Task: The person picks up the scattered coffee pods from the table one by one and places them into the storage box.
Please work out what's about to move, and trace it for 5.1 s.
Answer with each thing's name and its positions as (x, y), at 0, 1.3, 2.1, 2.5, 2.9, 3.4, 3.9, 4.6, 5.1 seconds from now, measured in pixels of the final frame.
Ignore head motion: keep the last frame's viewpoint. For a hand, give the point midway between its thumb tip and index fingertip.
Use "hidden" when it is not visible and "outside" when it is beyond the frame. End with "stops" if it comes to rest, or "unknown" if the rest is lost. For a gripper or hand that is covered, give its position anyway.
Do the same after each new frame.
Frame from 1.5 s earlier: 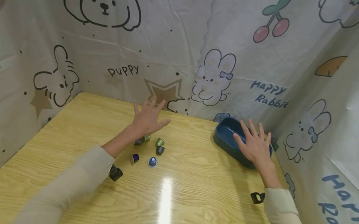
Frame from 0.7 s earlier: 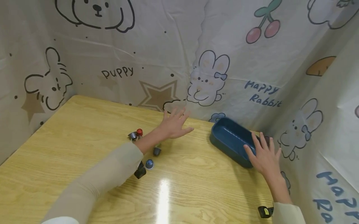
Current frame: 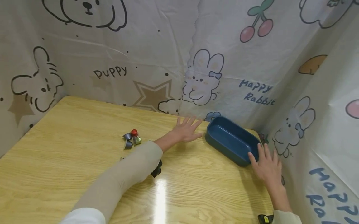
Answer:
dark blue storage box: (232, 141) (232, 141) (232, 140) (229, 140) (225, 137) (215, 133) (207, 134) (200, 139) (195, 143)
right hand: (252, 147) (256, 151) (254, 151) (252, 150) (248, 147) (239, 142) (233, 141) (227, 146) (223, 150)

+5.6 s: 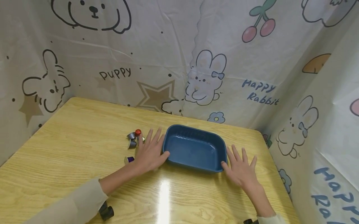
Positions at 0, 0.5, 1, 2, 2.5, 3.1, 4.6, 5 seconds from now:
purple coffee pod: (130, 160) (130, 160) (130, 160) (130, 160) (130, 160) (130, 160) (135, 152) (147, 144)

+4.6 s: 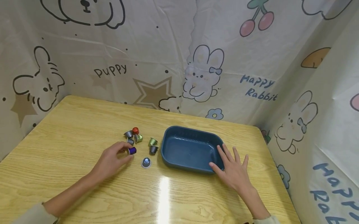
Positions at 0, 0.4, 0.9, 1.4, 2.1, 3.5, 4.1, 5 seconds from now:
purple coffee pod: (132, 151) (144, 143) (169, 137) (188, 139) (202, 144) stops
left hand: (134, 152) (146, 144) (171, 139) (189, 141) (201, 144) (205, 145) (195, 139) (148, 153)

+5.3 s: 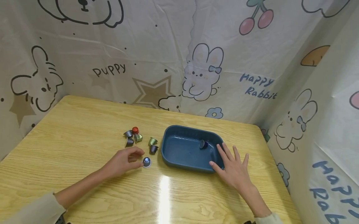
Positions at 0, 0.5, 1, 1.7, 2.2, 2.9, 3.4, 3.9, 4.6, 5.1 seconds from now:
blue coffee pod with silver rim: (146, 162) (146, 162) (147, 161) (147, 163) (149, 163) (155, 146) (171, 143) (185, 142) (192, 141) (196, 143)
left hand: (145, 158) (147, 160) (148, 161) (149, 161) (151, 161) (156, 145) (171, 142) (186, 141) (194, 139) (196, 141)

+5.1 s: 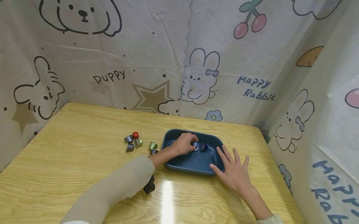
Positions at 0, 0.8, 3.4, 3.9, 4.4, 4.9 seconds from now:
left hand: (196, 144) (196, 145) (155, 151) (155, 154) (155, 157) (155, 150)

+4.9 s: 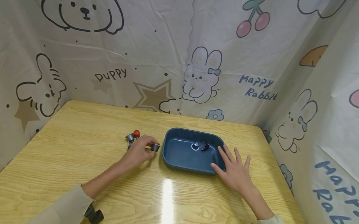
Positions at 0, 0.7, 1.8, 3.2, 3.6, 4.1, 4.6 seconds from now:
dark gray coffee pod: (155, 147) (169, 139) (187, 142) stops
left hand: (157, 148) (171, 139) (188, 142) (190, 145) (189, 143) (178, 131) (159, 135)

